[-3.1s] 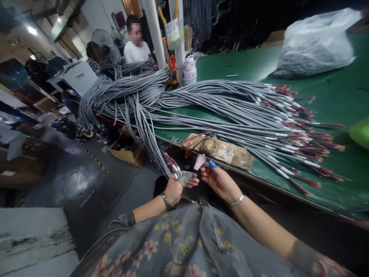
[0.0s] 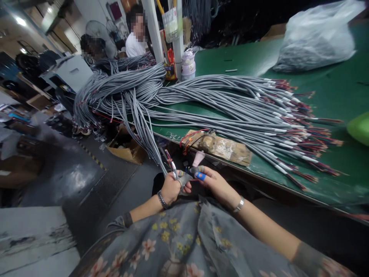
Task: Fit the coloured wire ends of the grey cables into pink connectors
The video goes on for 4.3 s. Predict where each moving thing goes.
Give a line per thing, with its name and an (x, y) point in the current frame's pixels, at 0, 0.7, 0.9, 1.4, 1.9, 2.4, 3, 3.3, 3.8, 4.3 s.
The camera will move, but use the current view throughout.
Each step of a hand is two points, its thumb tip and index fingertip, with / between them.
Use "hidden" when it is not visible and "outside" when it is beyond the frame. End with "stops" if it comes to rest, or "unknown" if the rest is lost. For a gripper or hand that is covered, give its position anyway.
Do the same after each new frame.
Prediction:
left hand: (193, 174)/(188, 182) (195, 174)/(192, 184) (193, 174)/(191, 185) (197, 179)/(193, 188) (194, 175)/(192, 186) (196, 178)/(192, 188) (196, 177)/(192, 186) (195, 176)/(190, 186) (198, 173)/(193, 181) (198, 172)/(193, 179)
right hand: (193, 174)/(192, 174) (193, 174)/(198, 177) (193, 175)/(197, 178) (191, 176)/(193, 177) (192, 173)/(196, 176) (191, 174)/(195, 178) (191, 174)/(194, 177) (203, 162)/(201, 169) (200, 154)/(196, 162) (201, 153)/(194, 162)

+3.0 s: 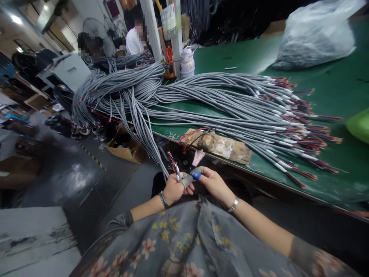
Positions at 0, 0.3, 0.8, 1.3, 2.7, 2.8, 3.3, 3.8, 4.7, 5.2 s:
left hand: (195, 176)/(192, 186) (194, 175)/(190, 185) (197, 172)/(193, 180) (197, 171)/(193, 178) (197, 170)/(192, 178) (197, 170)/(192, 178) (202, 182)/(194, 191) (200, 178)/(194, 186) (194, 175)/(191, 185) (193, 173)/(189, 181)
right hand: (191, 173)/(194, 176) (202, 161)/(200, 168) (199, 153)/(195, 161) (200, 152)/(194, 161) (200, 150)/(193, 155) (201, 149)/(193, 156) (194, 176)/(197, 179) (198, 176)/(198, 177) (191, 174)/(194, 176) (205, 157)/(201, 167)

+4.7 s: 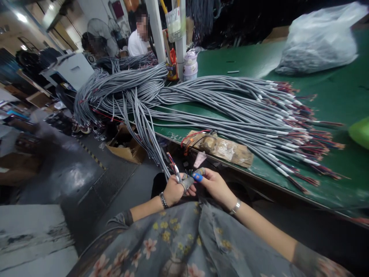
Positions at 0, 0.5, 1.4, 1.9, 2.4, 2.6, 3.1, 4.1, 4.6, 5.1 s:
left hand: (196, 177)/(192, 186) (194, 174)/(191, 182) (201, 174)/(194, 179) (200, 175)/(194, 179) (199, 177)/(194, 183) (199, 174)/(196, 182) (200, 171)/(195, 178) (196, 170)/(192, 176) (197, 172)/(190, 178) (205, 185)/(196, 191)
right hand: (192, 175)/(195, 177) (207, 159)/(203, 169) (201, 152)/(194, 158) (201, 153)/(195, 158) (206, 150)/(195, 160) (201, 156)/(198, 161) (203, 152)/(195, 159) (205, 156)/(201, 166) (205, 152)/(197, 160) (192, 178)/(195, 180)

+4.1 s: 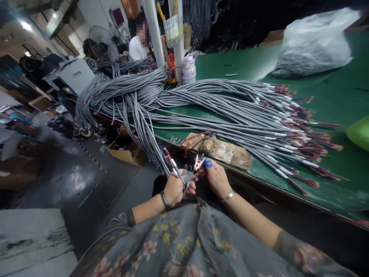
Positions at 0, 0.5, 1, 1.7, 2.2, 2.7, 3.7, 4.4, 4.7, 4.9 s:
left hand: (195, 172)/(191, 179) (196, 174)/(190, 181) (204, 187)/(196, 193) (199, 180)/(196, 190) (194, 178)/(192, 188) (193, 174)/(189, 182) (198, 174)/(195, 181) (200, 176)/(196, 184) (198, 180)/(194, 188) (198, 179)/(195, 188)
right hand: (204, 158)/(200, 168) (203, 154)/(196, 162) (191, 180)/(195, 183) (195, 178)/(196, 180) (189, 175)/(194, 179) (190, 174)/(196, 178) (202, 157)/(198, 166) (202, 155)/(194, 163) (205, 153)/(196, 163) (202, 154)/(197, 162)

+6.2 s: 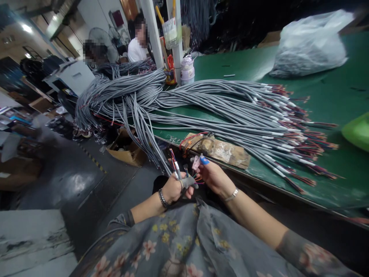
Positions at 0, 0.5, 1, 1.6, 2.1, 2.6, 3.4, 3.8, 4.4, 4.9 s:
left hand: (198, 177)/(193, 186) (195, 171)/(193, 178) (196, 172)/(194, 180) (196, 178)/(194, 187) (197, 172)/(195, 181) (196, 173)/(193, 182) (194, 169)/(191, 178) stops

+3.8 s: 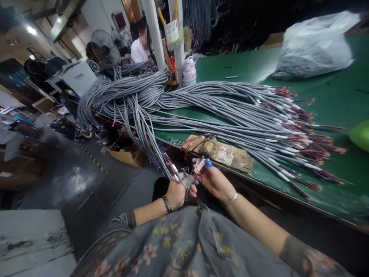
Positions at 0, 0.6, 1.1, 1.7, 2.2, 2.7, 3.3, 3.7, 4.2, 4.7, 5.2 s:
left hand: (195, 174)/(193, 182) (193, 171)/(193, 179) (195, 172)/(192, 180) (192, 178)/(189, 186) (204, 191)/(196, 197) (197, 182)/(194, 189) (193, 179)/(193, 187) (194, 181)/(193, 188) (196, 183)/(192, 190) (193, 178)/(191, 186) (191, 176)/(190, 184)
right hand: (204, 158)/(196, 164) (202, 160)/(200, 166) (202, 157)/(196, 161) (203, 168)/(194, 176) (191, 184)/(195, 186) (194, 180)/(196, 182) (192, 177)/(193, 180) (190, 175)/(192, 180) (188, 177)/(191, 181) (193, 176)/(196, 181) (197, 173)/(202, 178)

